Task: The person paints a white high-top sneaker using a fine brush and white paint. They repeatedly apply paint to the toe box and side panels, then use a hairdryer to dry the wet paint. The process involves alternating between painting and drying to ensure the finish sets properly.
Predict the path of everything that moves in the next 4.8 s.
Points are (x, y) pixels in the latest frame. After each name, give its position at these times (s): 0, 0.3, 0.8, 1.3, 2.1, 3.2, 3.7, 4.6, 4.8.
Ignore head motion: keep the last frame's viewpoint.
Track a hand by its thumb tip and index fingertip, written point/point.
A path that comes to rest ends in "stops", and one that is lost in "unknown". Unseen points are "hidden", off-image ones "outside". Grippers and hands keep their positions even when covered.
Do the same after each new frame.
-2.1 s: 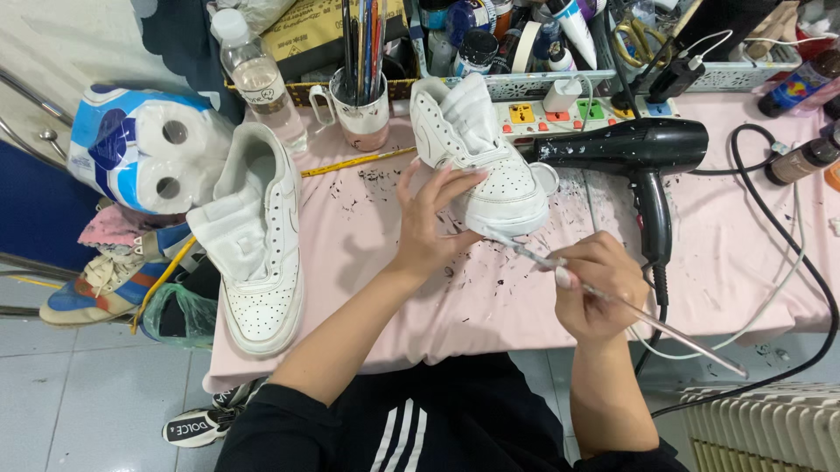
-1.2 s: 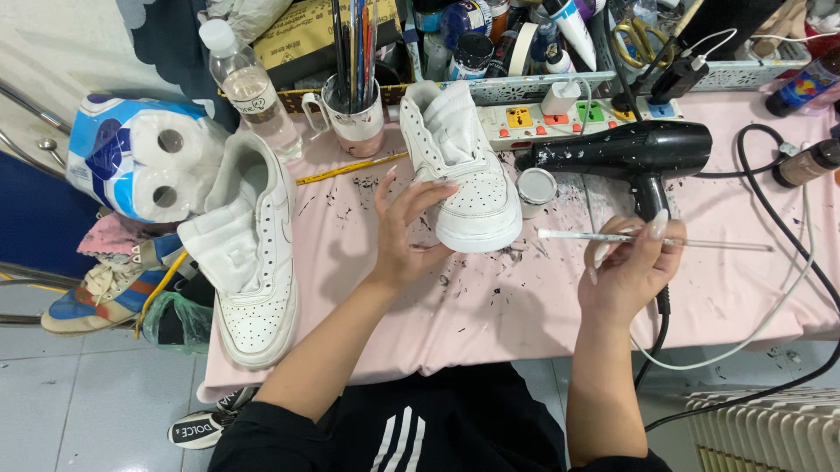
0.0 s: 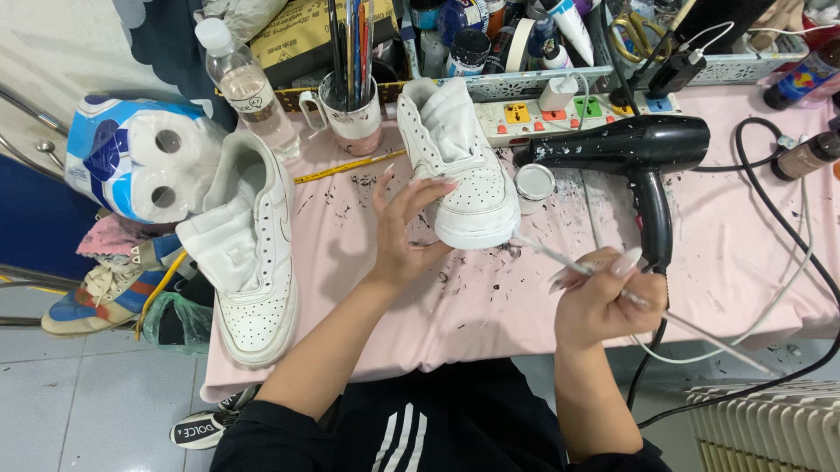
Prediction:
long thin paintbrush: (638, 303) (617, 285) (618, 324) (656, 314) (658, 309) (590, 340) (645, 278) (646, 310) (641, 312)
right hand: (627, 259)/(610, 278) (601, 251)/(586, 271) (601, 281)/(592, 297) (642, 258)/(627, 281) (641, 255)/(628, 274) (564, 292)/(556, 308) (629, 238)/(615, 260) (631, 259)/(609, 278) (624, 260)/(599, 278)

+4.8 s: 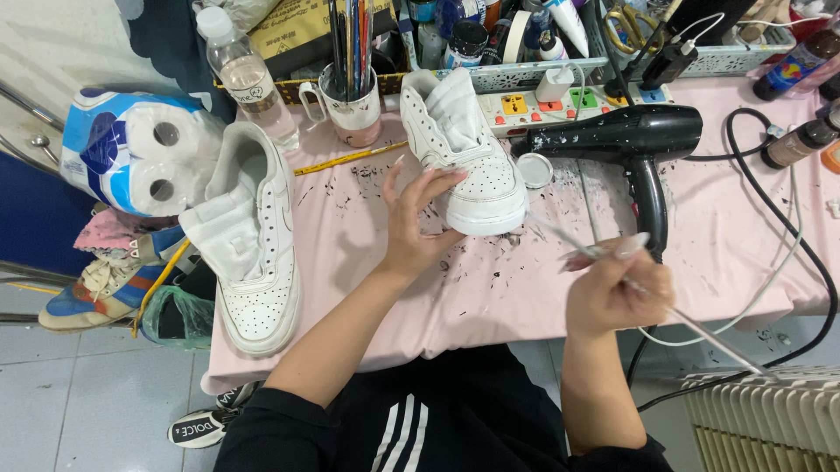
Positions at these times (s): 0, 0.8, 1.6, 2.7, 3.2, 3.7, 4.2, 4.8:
long thin paintbrush: (646, 292) (661, 261) (658, 208) (664, 228) (642, 277) (656, 256) (662, 244) (626, 175)
right hand: (629, 242)/(604, 261) (639, 214)/(630, 242) (646, 180)/(635, 207) (641, 199)/(631, 227) (634, 252)/(627, 263) (634, 219)/(621, 237) (661, 214)/(644, 230) (595, 161)/(599, 169)

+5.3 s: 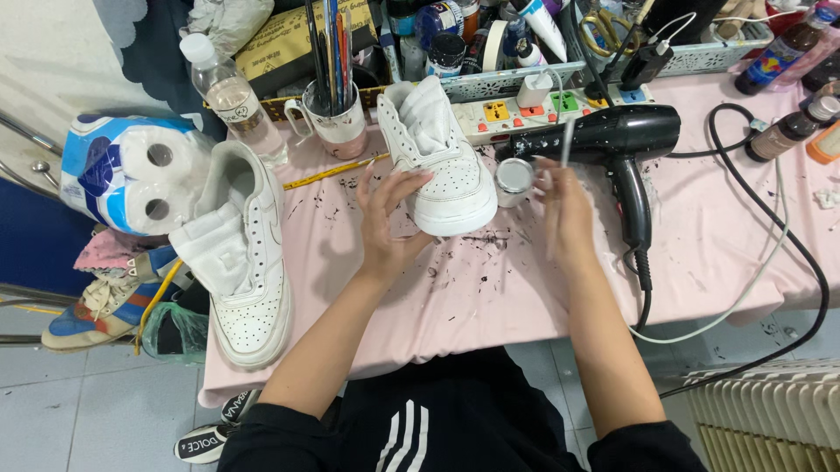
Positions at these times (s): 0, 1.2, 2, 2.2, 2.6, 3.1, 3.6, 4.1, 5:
white sneaker: (437, 157) (427, 153) (426, 156) (428, 159) (426, 160) (420, 156) (421, 169) (430, 176) (430, 185)
long thin paintbrush: (562, 177) (513, 238) stops
black hair dryer: (612, 136) (637, 108) (684, 260) (678, 269) (684, 253) (679, 226) (699, 88) (628, 93) (477, 64)
left hand: (452, 228)/(402, 175) (443, 217)/(412, 175) (439, 217)/(411, 176) (442, 219)/(412, 175) (435, 216)/(408, 171) (432, 215)/(400, 169) (431, 232)/(387, 178) (436, 251)/(379, 198) (438, 261)/(415, 179)
right hand: (560, 168)/(538, 169) (633, 179)/(644, 184) (722, 241)/(793, 215) (721, 240)/(790, 218) (719, 241)/(785, 224) (714, 245)/(770, 234) (684, 186)/(719, 177) (615, 184)/(616, 196) (497, 162)/(491, 149)

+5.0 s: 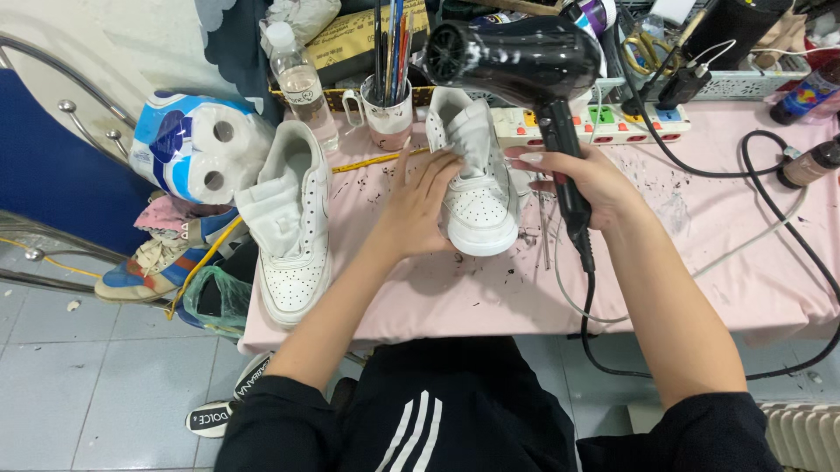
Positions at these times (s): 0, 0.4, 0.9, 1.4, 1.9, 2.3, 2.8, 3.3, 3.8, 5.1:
white sneaker: (472, 170) (468, 170) (465, 160) (469, 169) (475, 186) (477, 190) (483, 196) (435, 205) (422, 214) (420, 202)
black hair dryer: (525, 66) (521, 63) (541, 121) (605, 116) (618, 132) (653, 135) (680, 156) (720, 176) (658, 195) (664, 210)
left hand: (470, 245)/(459, 164) (460, 236)/(458, 160) (462, 233)/(441, 146) (468, 243)/(450, 164) (466, 268)/(492, 209) (423, 257)/(463, 196) (475, 201)/(462, 161) (431, 208)/(391, 200) (430, 230)/(392, 202) (431, 207)/(406, 197)
right hand: (537, 155)/(530, 145) (530, 159)/(524, 142) (546, 209)/(519, 204) (589, 213)/(565, 203) (603, 223)/(595, 214) (631, 234)/(625, 225) (657, 234)/(661, 236) (682, 252)/(697, 255) (656, 265)/(665, 262) (663, 267)/(681, 249)

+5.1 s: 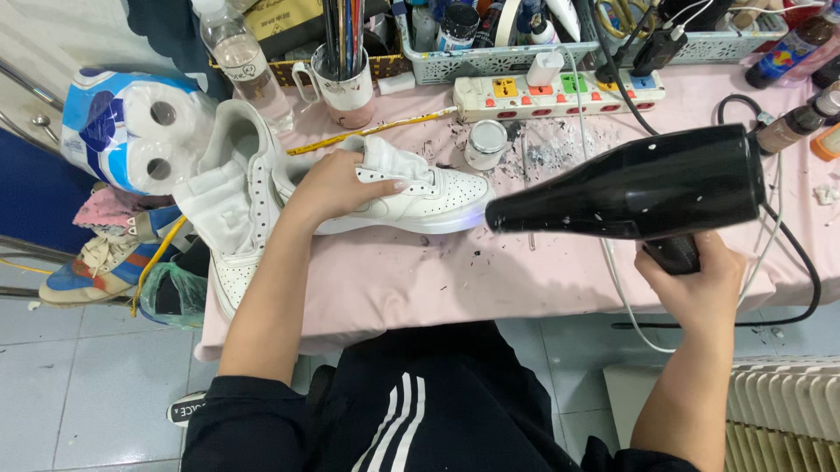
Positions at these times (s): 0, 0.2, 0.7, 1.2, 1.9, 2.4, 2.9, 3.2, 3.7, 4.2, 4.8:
white sneaker: (387, 187) (390, 188) (391, 184) (392, 185) (389, 218) (389, 233) (399, 201) (409, 173) (402, 174) (407, 168) (407, 180)
black hair dryer: (643, 187) (642, 191) (622, 234) (618, 223) (646, 167) (657, 172) (701, 148) (713, 183) (710, 209) (718, 212) (733, 125)
left hand: (399, 193)/(373, 183) (399, 194)/(369, 185) (396, 180)/(379, 156) (397, 183)/(379, 165) (403, 250)/(375, 227) (399, 276)/(379, 258) (384, 211)/(377, 189) (385, 171)/(380, 153) (381, 170)/(375, 153) (388, 169)/(377, 155) (378, 208)/(371, 185)
right hand: (641, 248)/(660, 228) (641, 253)/(659, 233) (607, 262)/(640, 239) (619, 267)/(643, 251) (640, 241)/(655, 240) (644, 247)/(656, 243) (670, 227)/(685, 230) (692, 241)/(716, 237) (690, 257)/(728, 249) (696, 253)/(729, 244) (705, 206)/(726, 189)

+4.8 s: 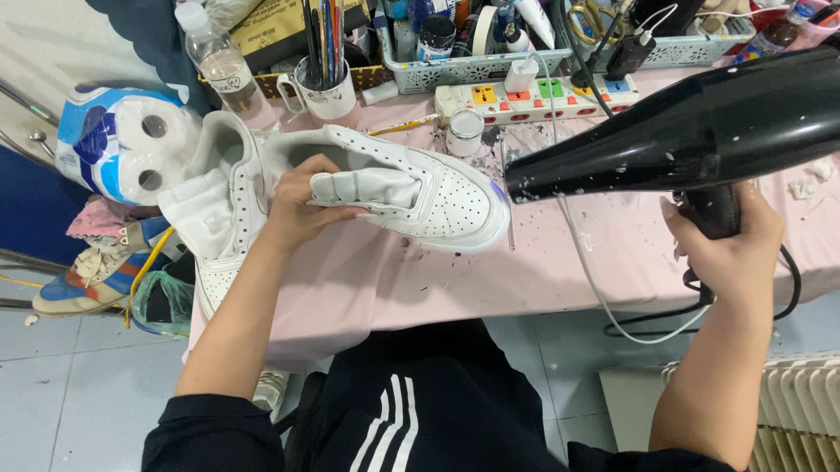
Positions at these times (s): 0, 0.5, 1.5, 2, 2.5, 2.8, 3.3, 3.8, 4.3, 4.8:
white sneaker: (390, 187) (368, 186) (380, 150) (333, 116) (344, 114) (351, 130) (375, 143) (386, 128) (394, 148) (396, 153)
long thin paintbrush: (508, 203) (508, 203) (508, 203) (471, 186) (484, 155) (493, 134) (510, 94) (489, 125) (521, 110) (589, 77)
black hair dryer: (696, 131) (702, 146) (624, 149) stops
left hand: (363, 215)/(356, 193) (360, 239)/(372, 241) (343, 183)/(320, 157) (298, 167)/(273, 157) (303, 181)/(282, 167) (311, 185)/(288, 163) (335, 184)/(303, 153) (344, 167)/(327, 152) (360, 182)/(341, 163) (362, 190)/(344, 170)
right hand: (671, 206)/(690, 190) (684, 210)/(700, 195) (604, 183)/(632, 161) (485, 205)/(495, 178) (366, 174)/(364, 135) (369, 162)/(391, 103) (526, 145)/(535, 121) (511, 155)/(519, 156) (494, 158)/(496, 139) (666, 142)/(639, 160)

